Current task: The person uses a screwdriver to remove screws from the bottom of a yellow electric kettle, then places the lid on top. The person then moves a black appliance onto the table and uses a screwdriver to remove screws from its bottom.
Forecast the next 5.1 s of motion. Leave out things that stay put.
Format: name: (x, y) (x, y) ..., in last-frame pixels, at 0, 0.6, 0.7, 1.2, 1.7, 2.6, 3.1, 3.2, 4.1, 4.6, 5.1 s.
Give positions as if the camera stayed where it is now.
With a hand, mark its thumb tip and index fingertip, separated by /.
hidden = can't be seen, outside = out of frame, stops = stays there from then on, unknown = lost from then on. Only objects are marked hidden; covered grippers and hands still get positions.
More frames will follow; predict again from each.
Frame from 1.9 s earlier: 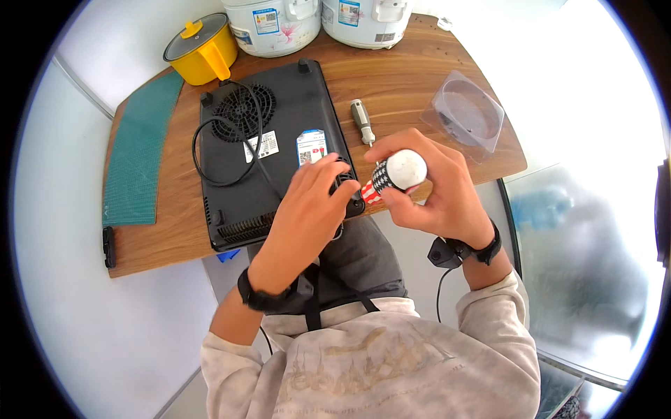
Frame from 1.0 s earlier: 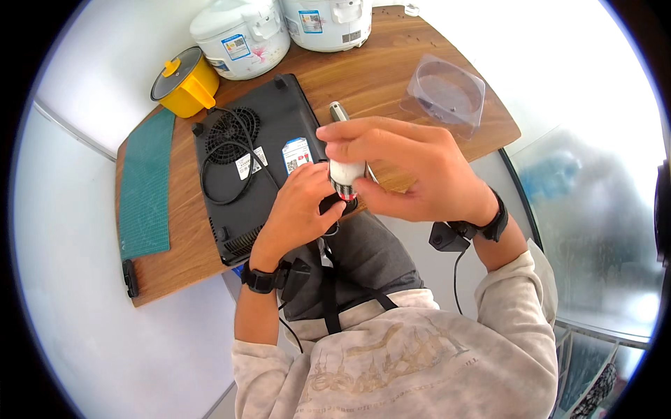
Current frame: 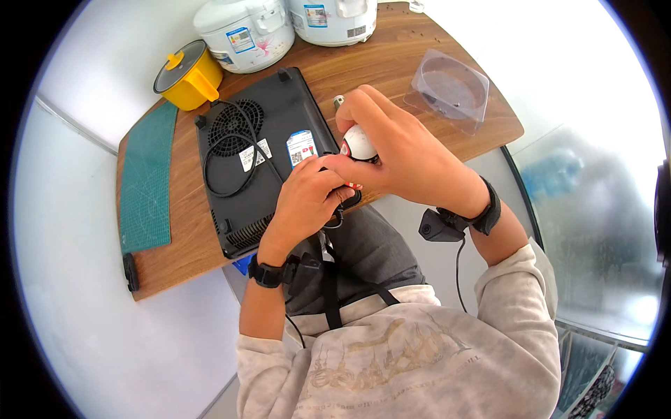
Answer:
red and white flag-pattern screwdriver: (358, 150) (342, 151) (344, 148) (342, 151) (345, 148) (353, 146) (350, 175) (351, 178) (347, 172) (347, 168) (347, 190)
left hand: (351, 192)/(350, 182) (348, 192)/(344, 183) (348, 193)/(344, 184) (348, 194)/(344, 184) (345, 191)/(345, 180) (349, 191)/(347, 185) (344, 200)/(342, 172) (346, 201)/(344, 174) (341, 204)/(338, 177) (347, 200)/(338, 175) (339, 194)/(343, 178)
right hand: (332, 168)/(344, 127) (342, 170)/(324, 123) (341, 169)/(326, 124) (339, 161)/(338, 123) (302, 163)/(328, 147) (340, 140)/(309, 125) (337, 196)/(339, 146) (318, 211)/(338, 152) (315, 203)/(320, 147) (338, 194)/(336, 155) (331, 220)/(300, 183)

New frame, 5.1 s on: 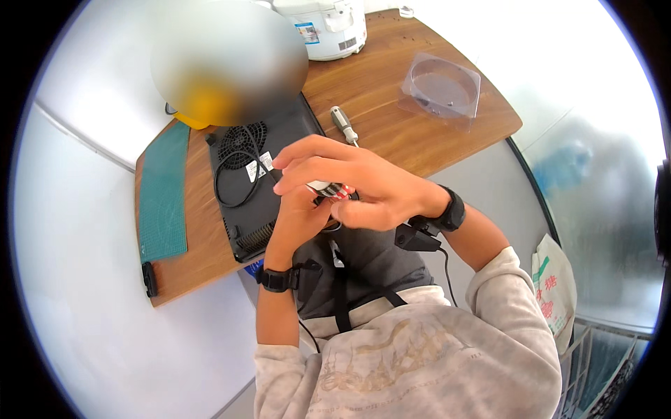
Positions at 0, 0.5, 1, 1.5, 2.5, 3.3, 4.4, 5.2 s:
red and white flag-pattern screwdriver: (329, 190) (321, 176) (325, 183) (325, 175) (327, 187) (390, 144) (431, 133) (366, 176)
left hand: (337, 198)/(340, 182) (342, 193)/(338, 181) (341, 198)/(343, 187) (353, 201)/(354, 192) (335, 187)/(351, 181) (332, 184)/(351, 174) (347, 180)/(350, 177) (347, 189)/(348, 182)
right hand: (318, 218)/(286, 185) (309, 198)/(295, 170) (322, 195)/(308, 168) (319, 193)/(325, 158) (324, 194)/(317, 165) (386, 139)/(400, 115) (465, 115)/(471, 102) (345, 181)/(357, 179)

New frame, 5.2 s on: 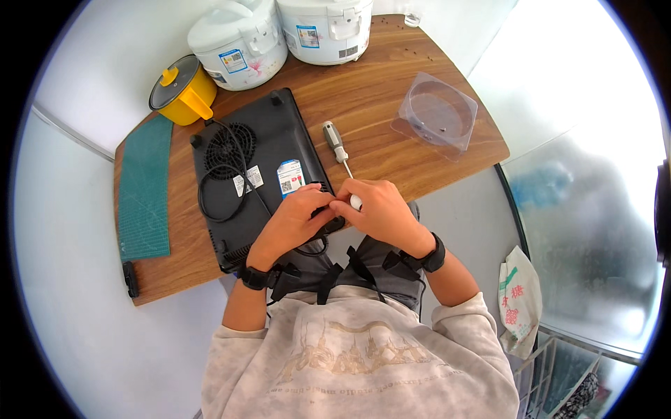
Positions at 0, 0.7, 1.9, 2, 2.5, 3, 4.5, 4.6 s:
red and white flag-pattern screwdriver: (355, 202) (418, 141) (372, 234) (359, 239) (354, 226) (331, 186) (296, 92) (295, 90)
black induction cooker with power cord: (261, 180) (261, 180) (265, 178) (264, 177) (263, 192) (245, 213) (239, 182) (239, 182)
left hand: (334, 212)/(336, 204) (340, 208)/(339, 205) (217, 192)/(211, 175) (217, 194)/(204, 173) (223, 219)/(207, 202) (230, 277)/(204, 249) (275, 220)/(238, 211) (276, 218)/(238, 210)
right hand: (335, 206)/(345, 203) (410, 141)/(410, 140) (356, 244)/(351, 206) (340, 251)/(337, 201) (333, 234)/(339, 189) (317, 197)/(318, 161) (294, 92)/(297, 87) (293, 93)/(297, 87)

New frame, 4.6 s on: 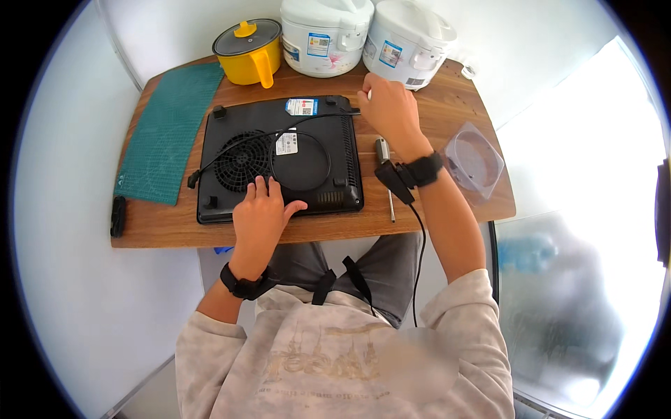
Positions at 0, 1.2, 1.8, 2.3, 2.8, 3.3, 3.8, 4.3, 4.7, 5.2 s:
red and white flag-pattern screwdriver: (369, 95) (437, 163) (408, 155) (399, 152) (386, 159) (396, 152) (403, 145) (406, 155) (400, 153) (399, 148)
left hand: (304, 204)/(269, 184) (370, 160)/(370, 163) (369, 168)/(370, 178) (366, 168)/(365, 177) (368, 170)/(367, 171) (370, 171)/(368, 175) (367, 172)/(366, 178) (369, 171)/(364, 175) (371, 173)/(366, 175) (367, 170)/(365, 182)
right hand: (367, 97)/(371, 93) (438, 157)/(459, 142) (408, 145)/(425, 131) (391, 152)/(403, 133) (370, 157)/(376, 143) (381, 150)/(392, 139) (389, 139)/(401, 134) (386, 142)/(403, 139) (380, 146)/(390, 138) (386, 131)/(410, 122)

